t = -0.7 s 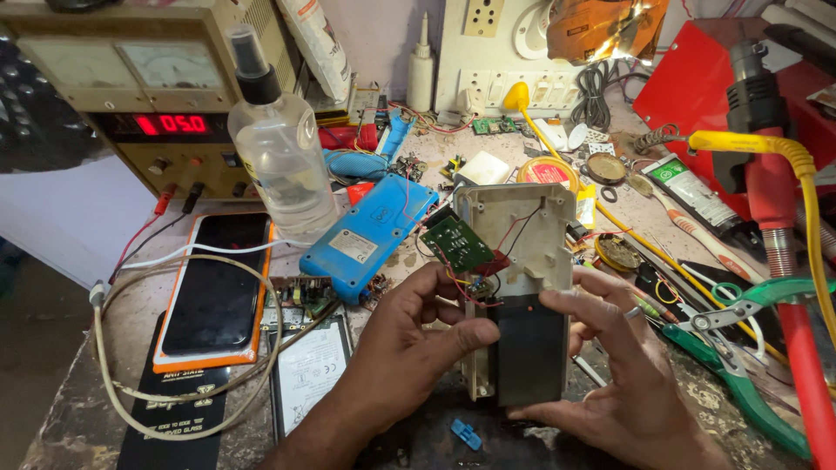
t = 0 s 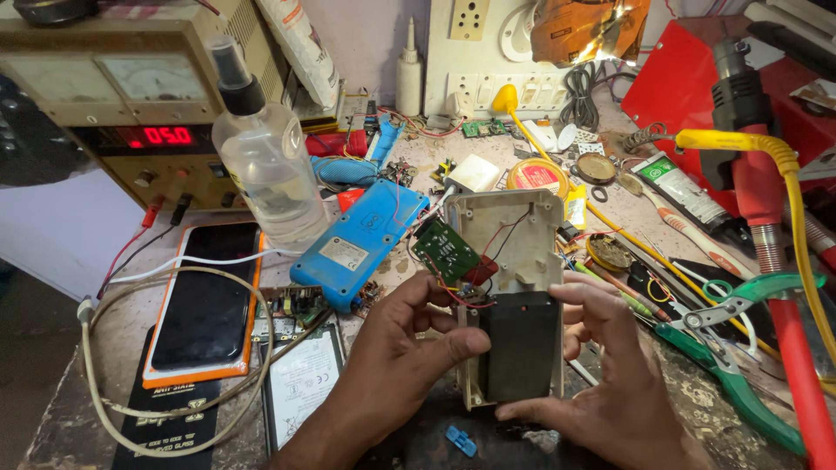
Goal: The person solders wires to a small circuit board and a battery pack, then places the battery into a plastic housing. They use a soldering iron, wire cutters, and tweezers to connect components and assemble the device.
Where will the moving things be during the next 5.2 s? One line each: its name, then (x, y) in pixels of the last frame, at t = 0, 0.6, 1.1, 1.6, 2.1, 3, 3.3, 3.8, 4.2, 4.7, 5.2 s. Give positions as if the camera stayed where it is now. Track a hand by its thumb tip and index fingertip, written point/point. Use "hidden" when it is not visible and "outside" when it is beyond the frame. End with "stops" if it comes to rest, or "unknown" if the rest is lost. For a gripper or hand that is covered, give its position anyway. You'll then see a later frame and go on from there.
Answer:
black rectangular battery pack: (517, 347) (522, 350) (528, 356) (534, 365) (528, 363) (516, 350) (521, 362) (530, 364) (534, 358) (511, 316) (506, 338)
beige plastic housing: (509, 281) (513, 282) (517, 284) (519, 285) (515, 283) (500, 277) (507, 286) (513, 295) (512, 305) (502, 329) (496, 324)
left hand: (487, 341)/(481, 289) (487, 345)/(481, 290) (491, 352)/(489, 290) (498, 363)/(492, 289) (490, 363)/(488, 293) (484, 346)/(473, 281) (486, 349)/(475, 288) (488, 356)/(483, 293) (484, 339)/(479, 302) (469, 322)/(474, 308) (461, 312)/(472, 304)
right hand: (506, 416)/(561, 293) (508, 418)/(566, 298) (511, 418)/(571, 297) (520, 430)/(582, 304) (513, 424)/(571, 304) (507, 417)/(554, 291) (508, 428)/(558, 297) (515, 435)/(570, 301) (530, 433)/(572, 293) (511, 389)/(535, 264) (504, 411)/(525, 286)

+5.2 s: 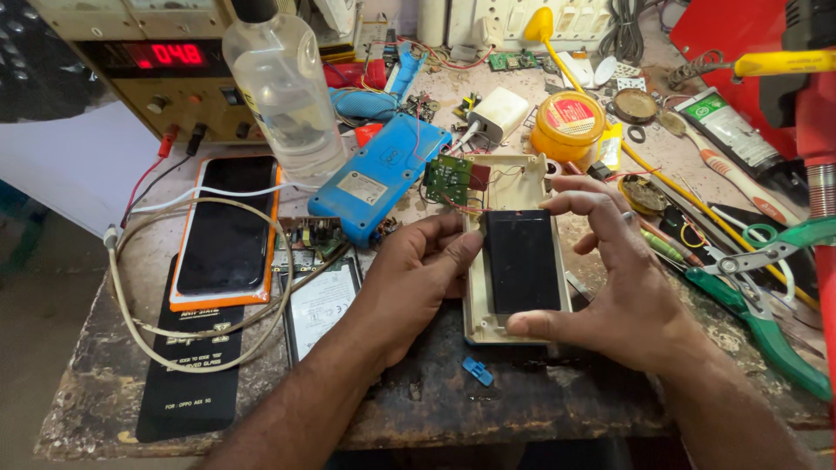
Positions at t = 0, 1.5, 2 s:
black rectangular battery pack: (522, 261) (545, 277) (549, 171)
beige plastic housing: (512, 251) (523, 235) (515, 278)
small green circuit board with wires: (453, 180) (484, 166) (466, 153)
left hand: (478, 236)/(489, 232) (498, 252)/(498, 216) (482, 244)/(494, 240)
right hand: (516, 328)/(545, 211) (552, 336)/(557, 216) (558, 220)/(558, 127)

